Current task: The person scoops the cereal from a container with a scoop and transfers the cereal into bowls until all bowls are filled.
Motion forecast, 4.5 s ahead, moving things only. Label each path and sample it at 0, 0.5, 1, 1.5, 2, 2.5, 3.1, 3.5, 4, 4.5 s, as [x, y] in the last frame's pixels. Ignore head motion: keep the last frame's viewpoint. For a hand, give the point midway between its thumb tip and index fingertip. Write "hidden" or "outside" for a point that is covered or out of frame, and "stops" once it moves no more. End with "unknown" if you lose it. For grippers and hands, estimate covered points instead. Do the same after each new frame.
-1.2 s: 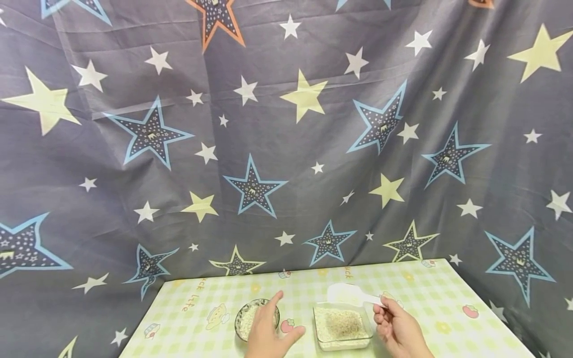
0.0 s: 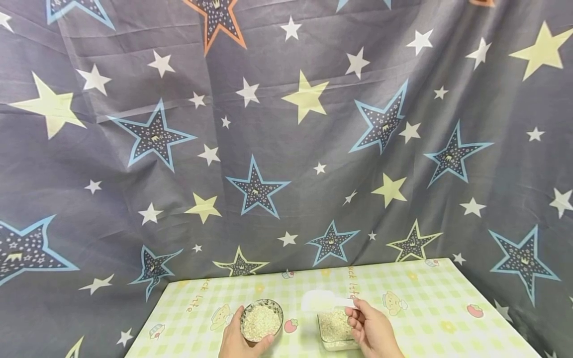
white plastic scoop: [326, 301] [309, 304] [293, 301] [286, 305] [278, 310] [272, 308] [270, 310] [289, 306] [344, 299] [359, 311]
left hand: [250, 317] [250, 315] [250, 315] [250, 315] [250, 316] [249, 316] [249, 316] [249, 316] [251, 317] [300, 321]
right hand: [343, 298] [323, 299] [306, 296] [295, 298] [284, 301] [270, 314] [270, 318] [302, 299] [355, 294] [364, 299]

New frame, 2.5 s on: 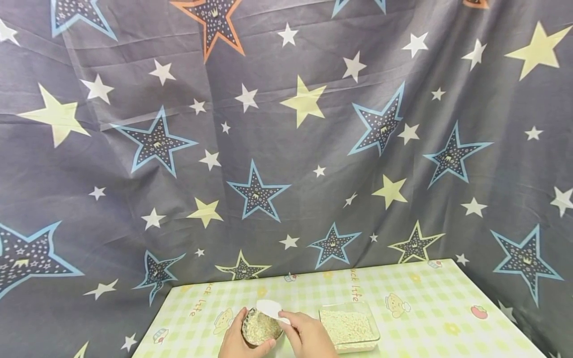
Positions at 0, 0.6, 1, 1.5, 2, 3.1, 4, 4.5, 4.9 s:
white plastic scoop: [273, 310] [272, 313] [290, 308] [345, 301] [361, 313] [360, 318] [354, 319] [352, 324] [356, 319]
left hand: [251, 319] [252, 319] [251, 319] [254, 320] [302, 323] [321, 319] stops
right hand: [272, 316] [271, 320] [303, 301] [356, 295] [365, 300] [364, 304] [363, 306] [361, 316] [370, 312]

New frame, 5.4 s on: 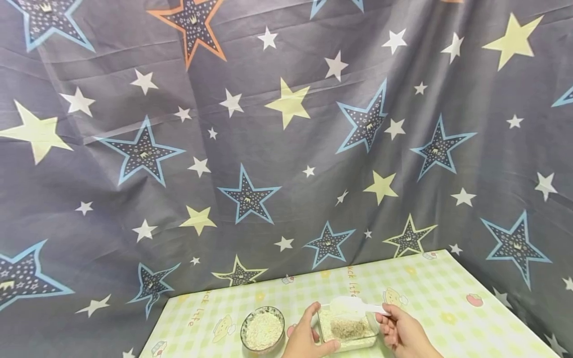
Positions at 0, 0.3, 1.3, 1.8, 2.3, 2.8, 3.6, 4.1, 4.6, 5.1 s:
white plastic scoop: [355, 307] [352, 306] [298, 304] [277, 320] [271, 315] [286, 306] [361, 304] [360, 307] [364, 315] [355, 320]
left hand: [321, 319] [318, 317] [256, 324] [253, 321] [253, 322] [253, 323] [272, 318] [320, 322] stops
right hand: [373, 304] [371, 303] [314, 297] [285, 302] [272, 317] [293, 295] [365, 292] [356, 302] [357, 303] [364, 307]

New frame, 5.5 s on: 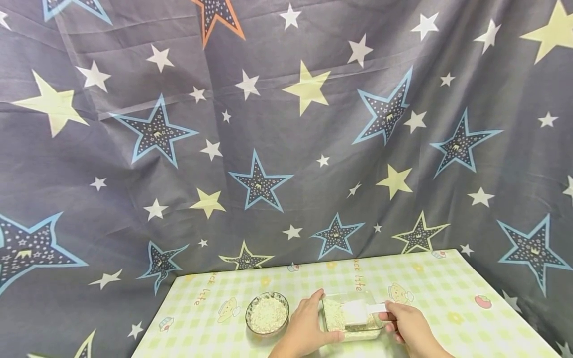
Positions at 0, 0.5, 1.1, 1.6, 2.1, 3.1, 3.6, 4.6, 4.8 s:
white plastic scoop: [362, 311] [369, 300] [326, 290] [289, 297] [274, 310] [301, 290] [356, 295] [346, 304] [353, 311]
left hand: [325, 309] [316, 303] [261, 307] [259, 307] [260, 307] [259, 308] [280, 305] [327, 309] [326, 308]
right hand: [375, 304] [385, 303] [345, 284] [302, 288] [279, 297] [309, 280] [364, 284] [345, 292] [355, 298]

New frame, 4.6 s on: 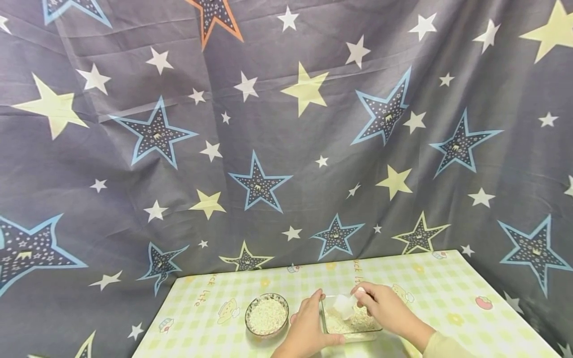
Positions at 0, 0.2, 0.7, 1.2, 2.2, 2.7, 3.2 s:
white plastic scoop: [346, 305] [352, 312] [355, 313] [361, 301] [279, 303] [342, 289] [365, 318]
left hand: [326, 310] [326, 310] [326, 311] [323, 312] [307, 350] unknown
right hand: [344, 294] [355, 299] [364, 311] [376, 302] [282, 303] [351, 281] unknown

